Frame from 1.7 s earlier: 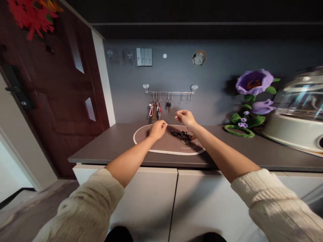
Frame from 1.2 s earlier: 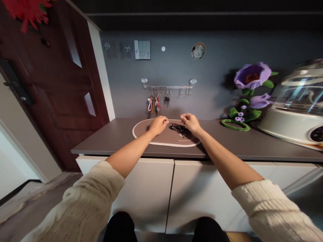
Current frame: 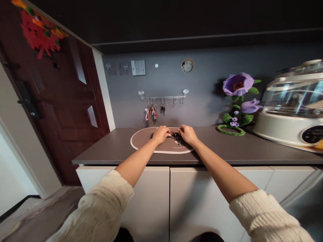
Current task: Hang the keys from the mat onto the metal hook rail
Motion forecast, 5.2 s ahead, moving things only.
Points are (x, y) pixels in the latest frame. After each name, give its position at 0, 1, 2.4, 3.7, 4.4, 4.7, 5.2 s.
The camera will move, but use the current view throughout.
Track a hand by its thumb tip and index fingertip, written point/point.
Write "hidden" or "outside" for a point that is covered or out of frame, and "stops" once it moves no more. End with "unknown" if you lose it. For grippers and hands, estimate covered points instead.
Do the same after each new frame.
small black-headed keys: hidden hidden hidden (171, 130) (173, 117) (175, 110) (174, 105)
key bunch with black fob: hidden hidden (163, 133) (161, 132) (165, 123) (166, 125) (165, 128)
left hand: (171, 135)/(171, 133) (168, 133)/(169, 135) (158, 128)/(160, 130) (156, 124)/(159, 126) (163, 116)/(165, 118) (163, 119)/(165, 121) (163, 120)/(165, 122)
right hand: (178, 129)/(177, 131) (178, 129)/(177, 131) (175, 129)/(175, 130) (173, 129)/(173, 130) (176, 113)/(173, 114) (177, 106)/(175, 107) (178, 102)/(176, 102)

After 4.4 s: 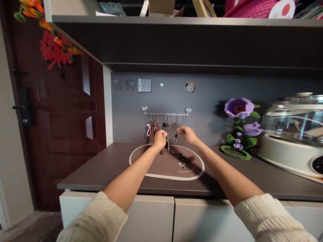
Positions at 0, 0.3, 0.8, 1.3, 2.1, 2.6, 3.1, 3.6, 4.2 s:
small black-headed keys: (176, 136) (178, 129) (177, 123) stops
key bunch with black fob: (168, 141) (168, 144) (167, 147) (167, 145) (167, 142) (166, 142) (170, 142) (178, 139) (182, 127)
left hand: (165, 134)/(167, 136) (165, 137)/(167, 139) (165, 138)/(167, 140) (164, 136)/(166, 139) (164, 133)/(165, 135) (165, 133)/(165, 134) (168, 136)/(169, 137) (171, 140)/(172, 143) (170, 140)/(171, 143)
right hand: (179, 131)/(176, 132) (180, 124)/(177, 124) (180, 119)/(178, 119) (180, 120)/(179, 119) (174, 128)/(176, 129) (168, 137)/(169, 137) (172, 134)/(173, 135) (179, 128)/(180, 131) (183, 119)/(182, 120)

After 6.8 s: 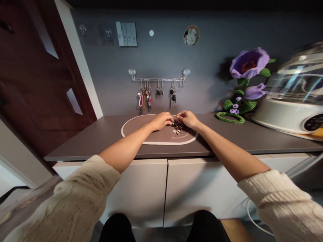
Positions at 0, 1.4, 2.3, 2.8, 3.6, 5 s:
large key bunch with brown leather tag: (177, 126) (173, 118) (177, 117) (184, 109) (182, 93) (179, 96)
left hand: (172, 123)/(173, 123) (172, 111)/(170, 111) (176, 113)/(174, 113) (172, 112)/(172, 115) (170, 111)/(170, 115) (166, 112)/(169, 113)
right hand: (176, 117)/(177, 118) (173, 113)/(174, 113) (178, 109)/(178, 111) (187, 98)/(186, 101) (187, 84)/(185, 86) (183, 102)/(182, 99)

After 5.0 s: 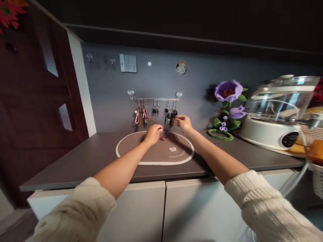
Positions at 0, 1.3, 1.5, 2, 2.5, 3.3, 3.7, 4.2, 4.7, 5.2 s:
small keys with red tag: (164, 138) (164, 136) (163, 136) (163, 136) (165, 136) (174, 124) (180, 111) (179, 111) stops
left hand: (161, 129)/(164, 130) (163, 135)/(164, 135) (165, 133)/(165, 133) (165, 129)/(164, 129) (166, 131)/(165, 129) (164, 131)/(165, 133) (164, 132)/(165, 135) (164, 133)/(164, 135) (163, 132)/(164, 131) (163, 132)/(152, 112)
right hand: (177, 120)/(176, 117) (166, 136)/(166, 135) (166, 134)/(166, 133) (165, 132)/(166, 132) (167, 129)/(168, 130) (176, 121)/(177, 123) (181, 107)/(182, 108) (179, 106)/(179, 107) (179, 112)/(180, 112) (172, 121)/(178, 110)

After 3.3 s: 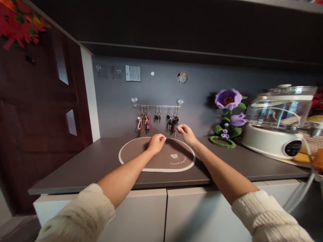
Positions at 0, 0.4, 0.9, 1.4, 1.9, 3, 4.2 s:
keys with pink loop strap: (139, 123) (139, 123) (139, 123) (139, 123) (139, 123) (139, 123) (146, 105)
keys with brown strap: (143, 124) (143, 124) (143, 124) (143, 124) (143, 124) (143, 124) (147, 106)
keys with red strap and fob: (148, 123) (148, 123) (148, 123) (148, 123) (148, 123) (148, 123) (150, 105)
small black-headed keys: (168, 117) (168, 117) (168, 117) (168, 117) (168, 117) (168, 117) (175, 107)
key bunch with black fob: (170, 122) (170, 122) (170, 122) (170, 122) (170, 122) (170, 122) (176, 107)
large key bunch with brown leather tag: (175, 120) (175, 120) (175, 120) (175, 120) (175, 120) (175, 120) (178, 106)
small keys with red tag: (175, 131) (181, 118) (180, 118) (180, 120) (179, 120) (179, 120) (179, 106)
left hand: (165, 138)/(166, 140) (166, 139)/(166, 142) (165, 139)/(166, 142) (165, 139)/(166, 138) (164, 138)/(154, 119) unknown
right hand: (177, 128)/(178, 129) (182, 114)/(184, 115) (180, 113)/(180, 114) (181, 119)/(181, 119) (173, 128)/(179, 117) (174, 125)/(188, 117) (172, 109)/(179, 103)

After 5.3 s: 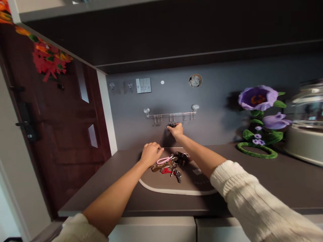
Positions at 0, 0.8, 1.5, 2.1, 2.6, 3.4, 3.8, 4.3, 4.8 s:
keys with pink loop strap: (164, 161) (164, 161) (164, 161) hidden hidden hidden (162, 158) (161, 154) (165, 149)
left hand: (163, 149)/(162, 151) (173, 169)/(176, 157) (165, 150)/(162, 151) (155, 145)/(151, 162) (156, 144)/(152, 160) (163, 153)/(164, 152) (163, 156)/(164, 156) (160, 148)/(162, 149) (162, 143)/(165, 142)
right hand: (168, 127)/(174, 125) (173, 125)/(174, 123) (179, 159)/(180, 159) (192, 142)/(199, 161) (191, 142)/(198, 161) (172, 145)/(171, 143) (173, 149)/(169, 148) (172, 150)/(168, 149) (170, 145)/(167, 147)

